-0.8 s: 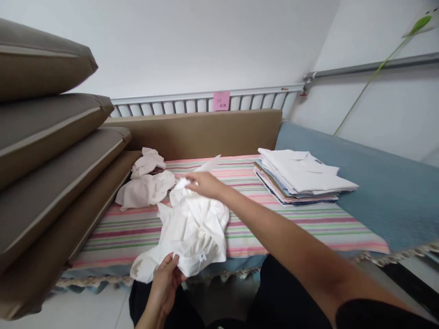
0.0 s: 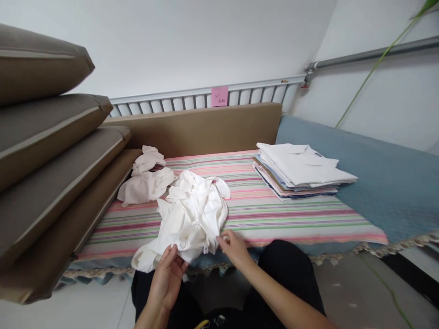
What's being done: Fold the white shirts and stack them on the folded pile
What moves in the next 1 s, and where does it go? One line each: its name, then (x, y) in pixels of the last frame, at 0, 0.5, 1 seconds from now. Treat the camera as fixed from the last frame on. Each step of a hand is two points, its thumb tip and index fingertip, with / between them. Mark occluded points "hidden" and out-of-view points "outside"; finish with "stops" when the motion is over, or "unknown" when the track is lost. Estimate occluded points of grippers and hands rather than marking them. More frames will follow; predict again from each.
left hand: (178, 244)/(177, 243) (184, 249)/(181, 252) (178, 231)/(175, 226)
right hand: (219, 238)/(221, 237) (235, 227)/(233, 218) (237, 208)/(235, 202)

